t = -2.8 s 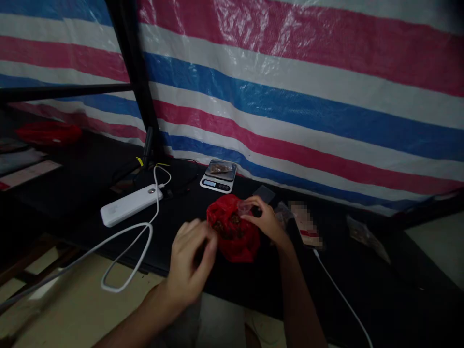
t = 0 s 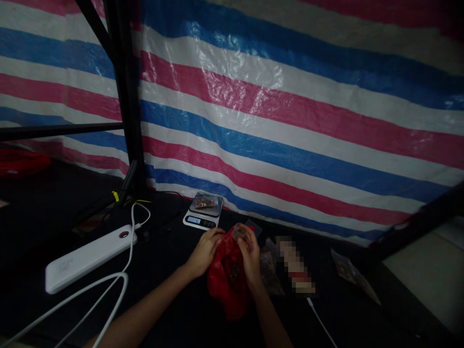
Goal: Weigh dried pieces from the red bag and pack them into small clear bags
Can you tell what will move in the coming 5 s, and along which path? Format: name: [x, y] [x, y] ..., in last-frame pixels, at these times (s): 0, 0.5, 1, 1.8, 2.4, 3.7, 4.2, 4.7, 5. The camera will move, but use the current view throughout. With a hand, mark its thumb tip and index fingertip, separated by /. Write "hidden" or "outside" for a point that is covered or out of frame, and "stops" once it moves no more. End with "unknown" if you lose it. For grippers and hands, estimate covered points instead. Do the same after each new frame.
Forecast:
small clear plastic cup: [239, 233] [239, 231] [237, 231] [231, 236] [226, 237] [228, 239] [231, 236] [246, 230] [229, 212]
small clear zip bag of dried pieces: [206, 203] [214, 203] [214, 203] [217, 236] [215, 237] [215, 239] [217, 237] [191, 216] [184, 212]
left hand: [221, 239]/[229, 237] [217, 210]/[222, 198] [221, 209]/[221, 204] [222, 245]/[227, 233] [223, 247]/[227, 234] [223, 249]/[227, 235] [223, 248]/[228, 236] [189, 205]/[196, 201] [179, 199]/[188, 196]
right hand: [239, 238]/[241, 226] [239, 236]/[240, 225] [237, 236]/[238, 226] [232, 241]/[230, 231] [233, 242]/[230, 231] [233, 243]/[232, 232] [232, 242]/[236, 230] [246, 234]/[255, 222] [227, 219]/[231, 209]

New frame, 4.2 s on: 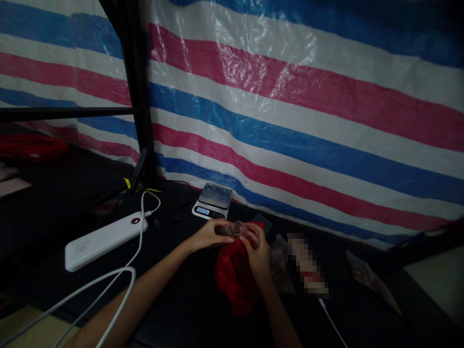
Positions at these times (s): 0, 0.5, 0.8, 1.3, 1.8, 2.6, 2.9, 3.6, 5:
small clear plastic cup: [241, 230] [258, 225] [240, 206] [237, 215] stops
small clear zip bag of dried pieces: [227, 230] [201, 207] [194, 203] [219, 188] [216, 194] [216, 194] [216, 194] [216, 193] [215, 230]
left hand: [234, 242]/[238, 230] [200, 196]/[207, 193] [190, 190]/[198, 187] [226, 188]/[225, 181] [188, 203]/[189, 199] [191, 203]/[196, 206] [191, 202]/[197, 205] [188, 200]/[193, 203] [215, 216]/[216, 220]
right hand: [242, 236]/[247, 224] [259, 230]/[269, 219] [238, 213]/[242, 202] [240, 227]/[247, 212] [241, 234]/[235, 230] [238, 234]/[231, 230] [240, 201]/[235, 197] [225, 198]/[229, 194] [230, 229]/[229, 224]

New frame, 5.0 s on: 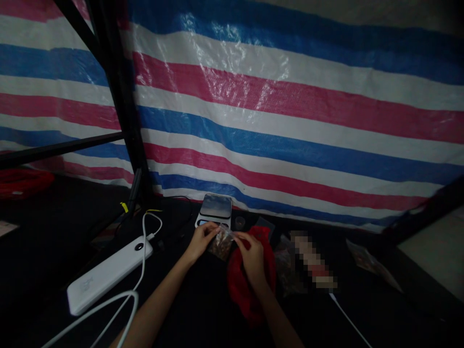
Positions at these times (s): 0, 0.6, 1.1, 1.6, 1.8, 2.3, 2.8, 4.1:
small clear zip bag of dried pieces: [221, 243] [222, 244] [224, 246] [224, 248] [226, 248] [225, 254] [244, 237] [374, 270]
left hand: [220, 228]/[221, 232] [220, 228]/[222, 232] [221, 229]/[223, 233] [226, 234]/[226, 234] [227, 234]/[228, 234] [232, 240]/[233, 242] [219, 228]/[226, 230] [229, 235]/[231, 242]
right hand: [236, 238]/[234, 233] [236, 236]/[236, 232] [237, 233]/[242, 231] [236, 237]/[240, 234] [238, 236]/[242, 233] [236, 238]/[239, 239] [254, 232]/[258, 231] [263, 237]/[255, 233]

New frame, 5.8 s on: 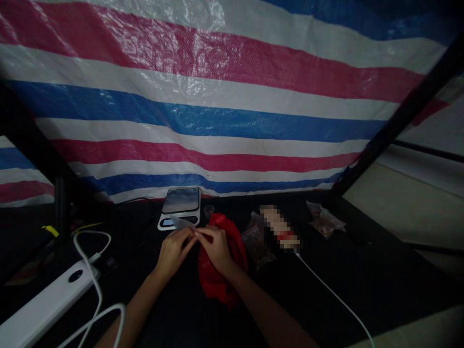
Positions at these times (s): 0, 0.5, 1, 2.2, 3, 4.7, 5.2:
empty small clear zip bag: [184, 225] [189, 225] [196, 220] [198, 233] [188, 229] [189, 229] [192, 230]
left hand: [197, 238]/[195, 238] [198, 239]/[200, 238] [189, 232]/[187, 240] [200, 242]/[202, 218] [197, 239]/[191, 216] [196, 235]/[194, 221] [199, 239]/[195, 220]
right hand: [197, 233]/[192, 230] [203, 234]/[198, 232] [207, 226]/[203, 224] [204, 230]/[200, 227] [293, 250]/[312, 238] [278, 203]/[274, 205] [294, 239]/[300, 223]

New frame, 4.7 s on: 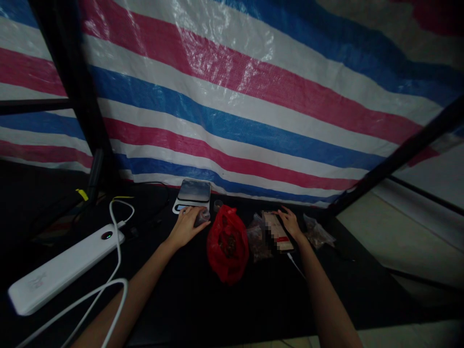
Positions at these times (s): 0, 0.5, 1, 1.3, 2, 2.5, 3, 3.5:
small clear plastic cup: [218, 205] [218, 205] [218, 205] [218, 205] [218, 205] [221, 203] [251, 216] [232, 238]
empty small clear zip bag: [203, 217] [205, 218] [205, 218] [205, 218] [201, 216] [204, 220] [196, 204] [200, 242]
left hand: [209, 223]/[208, 211] [211, 226]/[209, 210] [212, 226]/[209, 211] [211, 223]/[209, 210] [208, 220]/[205, 208] [212, 224]/[212, 213] [201, 212]/[199, 199] [205, 255]/[206, 230]
right hand: [279, 211]/[275, 212] [290, 244]/[297, 231] [280, 255]/[303, 243] [281, 248]/[295, 236] [228, 211]/[223, 202] [219, 208]/[217, 201] [251, 223]/[252, 211] [234, 247]/[232, 230]

